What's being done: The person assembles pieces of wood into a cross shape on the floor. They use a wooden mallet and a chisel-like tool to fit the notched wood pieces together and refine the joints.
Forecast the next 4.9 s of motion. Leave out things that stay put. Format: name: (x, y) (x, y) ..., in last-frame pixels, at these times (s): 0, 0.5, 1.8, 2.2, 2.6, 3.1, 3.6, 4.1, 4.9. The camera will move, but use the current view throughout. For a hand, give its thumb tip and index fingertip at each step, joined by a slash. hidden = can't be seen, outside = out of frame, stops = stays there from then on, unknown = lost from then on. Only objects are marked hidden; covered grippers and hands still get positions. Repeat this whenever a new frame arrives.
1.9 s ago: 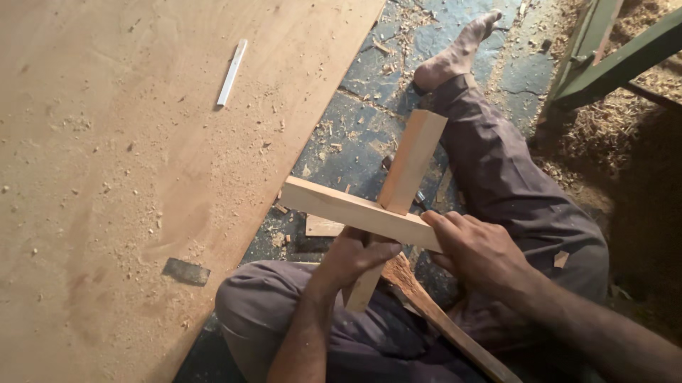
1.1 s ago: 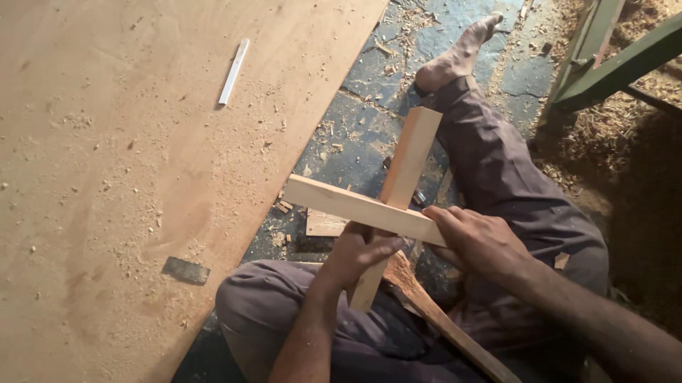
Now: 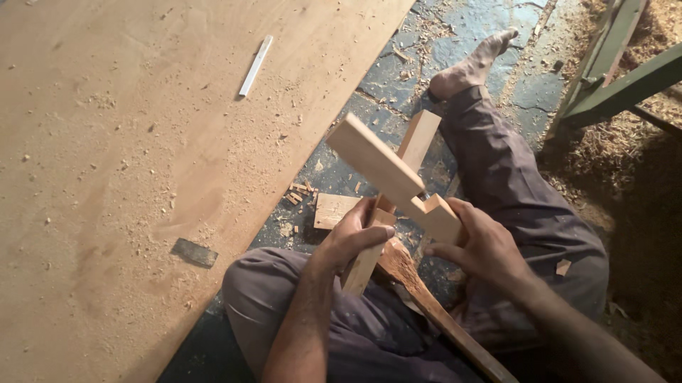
notched wooden bar: (386, 207) (390, 195) (410, 183) (411, 181) (404, 181) (397, 182) (322, 171) (316, 173) (345, 247)
notched wooden bar: (403, 185) (386, 198) (379, 214) (381, 211) (384, 210) (382, 206) (401, 124) (383, 120) (383, 120)
chisel with dark wooden handle: (427, 198) (427, 198) (427, 198) (427, 198) (427, 198) (427, 198) (427, 198) (427, 198) (417, 211)
left hand: (387, 232)/(386, 199) (388, 236)/(379, 201) (404, 227)/(402, 209) (406, 222)/(403, 208) (403, 219)/(398, 206) (390, 218)/(398, 205) (337, 195)/(337, 178) (326, 185)/(320, 169) (335, 261)/(330, 261)
right hand: (428, 254)/(446, 201) (427, 237)/(439, 204) (448, 242)/(442, 199) (447, 230)/(441, 196) (443, 229)/(437, 199) (435, 232)/(428, 197) (392, 151)/(409, 147) (345, 222)/(342, 181) (436, 258)/(450, 240)

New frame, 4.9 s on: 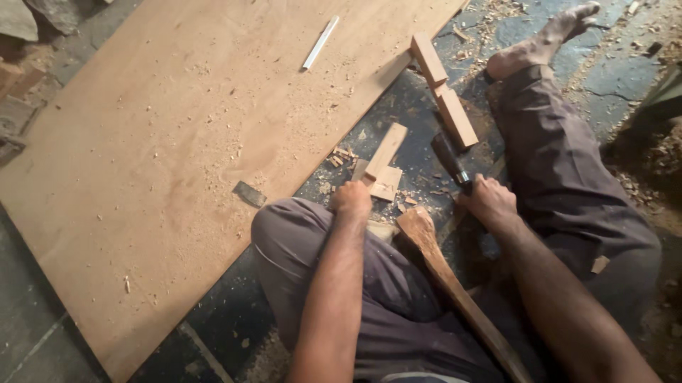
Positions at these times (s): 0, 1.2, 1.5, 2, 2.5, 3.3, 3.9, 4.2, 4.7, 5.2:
notched wooden bar: (370, 177) (313, 121) stops
chisel with dark wooden handle: (462, 179) (350, 149) (335, 140) (350, 143) (354, 142) (363, 143) (371, 143) (347, 129) (364, 143) (352, 134)
wooden mallet: (452, 283) (456, 288) (450, 275) (453, 281) (454, 281) (455, 280) (457, 281) (456, 281) (459, 259) (451, 272)
left hand: (360, 189)/(357, 192) (357, 127)/(350, 117) (336, 110)/(328, 106) (338, 121)/(330, 129) (339, 124)/(336, 132) (346, 126)/(340, 131) (351, 128)/(345, 133) (330, 118)/(327, 127) (347, 129)/(338, 135) (335, 124)/(330, 130)
right hand: (454, 198)/(473, 183) (427, 242)/(437, 227) (416, 262)/(428, 227) (400, 258)/(417, 226) (399, 260)/(419, 229) (400, 259)/(419, 228) (401, 261)/(420, 230) (398, 256)/(412, 228) (399, 241)/(406, 214) (403, 254)/(402, 237)

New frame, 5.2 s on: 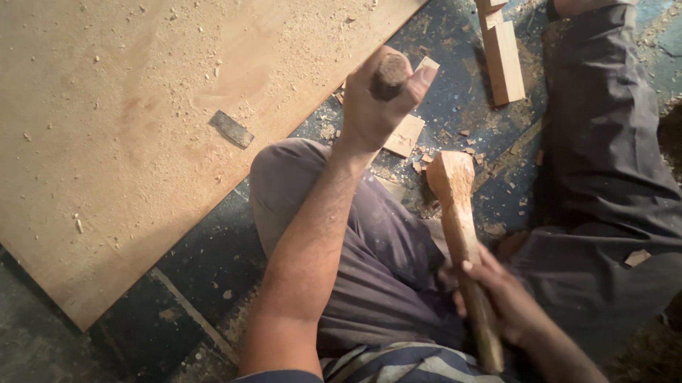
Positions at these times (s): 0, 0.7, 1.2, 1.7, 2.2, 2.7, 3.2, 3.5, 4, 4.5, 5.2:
chisel with dark wooden handle: (389, 79) (392, 90) (399, 81) (395, 58) (388, 90) (382, 88) (366, 49) (365, 51) (377, 64) (389, 87) (393, 86)
wooden mallet: (465, 250) (650, 142) (570, 117) (603, 100) (618, 209) (635, 222) (592, 173) (588, 168) (575, 164) (554, 152) (535, 133)
left hand: (428, 79)/(408, 86) (431, 87)/(412, 92) (437, 77)/(417, 86) (437, 49)/(416, 67) (430, 89)/(407, 96) (425, 80)/(398, 91) (406, 37)/(388, 59) (405, 39)/(388, 60) (417, 57)/(399, 71) (428, 76)/(406, 89) (427, 77)/(405, 86)
right hand: (466, 267)/(456, 236) (587, 237)/(590, 185) (558, 203)/(588, 127) (578, 196)/(612, 119) (572, 340)/(617, 249) (586, 352)/(614, 263) (563, 282)/(585, 210) (564, 274)/(583, 209) (552, 269)/(575, 201) (538, 269)/(586, 179) (514, 206)/(549, 132)

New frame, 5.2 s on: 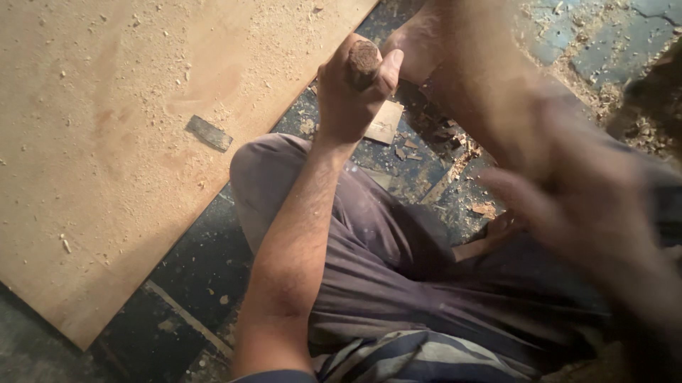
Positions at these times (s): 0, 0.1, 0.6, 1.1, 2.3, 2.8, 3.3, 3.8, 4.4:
chisel with dark wooden handle: (362, 68) (357, 83) (324, 53) (342, 56) (364, 71) (342, 52) (347, 55) (354, 65) (353, 78)
wooden mallet: (506, 101) (428, 91) (524, 97) (521, 95) (538, 65) (476, 62) (500, 47) (458, 38) (407, 43)
left hand: (396, 55)/(375, 67) (400, 72)/(384, 67) (364, 38)/(352, 52) (380, 45)/(367, 58) (394, 65)/(382, 75) (380, 40)/(369, 49) (384, 40)/(370, 54) (376, 62)/(369, 70) (380, 85)/(374, 66)
right hand: (491, 179)/(521, 99) (453, 187)/(470, 95) (524, 191)/(562, 95) (528, 195)/(566, 103) (507, 151)/(547, 47) (500, 174)/(529, 89) (516, 162)/(554, 79) (488, 165)/(513, 58) (479, 160)/(485, 71)

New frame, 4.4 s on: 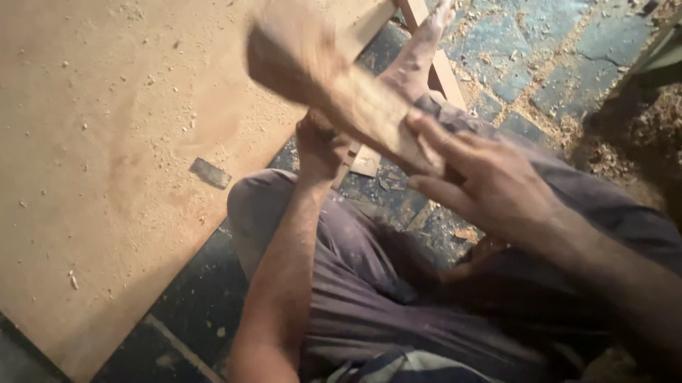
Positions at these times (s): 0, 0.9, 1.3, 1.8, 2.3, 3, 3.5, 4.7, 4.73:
chisel with dark wooden handle: (325, 128) hidden hidden (302, 109) (300, 111) (297, 115) hidden hidden hidden
wooden mallet: (357, 104) (347, 127) (349, 133) (419, 104) (342, 121) (370, 104) (334, 134) (340, 132) (340, 132)
left hand: (347, 133)/(341, 118) (355, 121)/(350, 117) (348, 124)/(342, 115) (329, 99)/(322, 106) (329, 114)/(327, 118) (320, 100)/(312, 105) (364, 123)/(358, 118) (343, 125)/(333, 124) (343, 127)/(333, 123)
right hand: (421, 190)/(419, 122) (411, 197)/(405, 130) (414, 201)/(406, 139) (463, 196)/(487, 113) (399, 182)/(401, 115) (426, 182)/(431, 111) (409, 190)/(402, 126) (410, 188)/(404, 113) (412, 190)/(406, 117)

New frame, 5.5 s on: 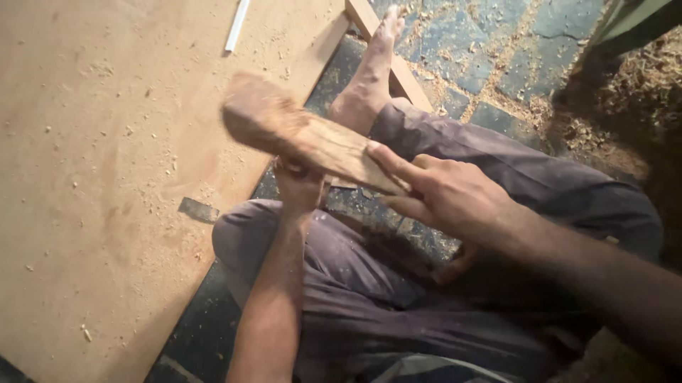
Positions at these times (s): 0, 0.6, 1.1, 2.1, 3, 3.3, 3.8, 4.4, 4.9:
notched wooden bar: (325, 193) (325, 193) (329, 200) (336, 211) (319, 131) (330, 120) (331, 120) (339, 137) (349, 142)
notched wooden bar: (397, 66) (397, 66) (397, 66) (397, 66) (397, 66) (383, 51) (400, 41) (422, 123) (406, 140)
chisel with dark wooden handle: hidden hidden hidden (473, 290) (455, 145) (416, 136) stops
wooden mallet: (325, 147) (336, 159) (344, 165) (422, 261) stops
left hand: (313, 151)/(308, 149) (310, 148)/(304, 154) (311, 144)/(306, 153) (340, 211)/(327, 190) (317, 143)/(306, 121) (344, 152)/(320, 129) (344, 154)/(315, 120) (349, 170)/(330, 131) (359, 175)/(337, 135)
right hand: (390, 211)/(380, 150) (398, 222)/(391, 152) (405, 233)/(401, 166) (446, 275)/(439, 264) (435, 152)/(452, 132) (406, 104)/(422, 76) (404, 89)/(408, 85) (436, 178)/(420, 167) (429, 193)/(414, 181)

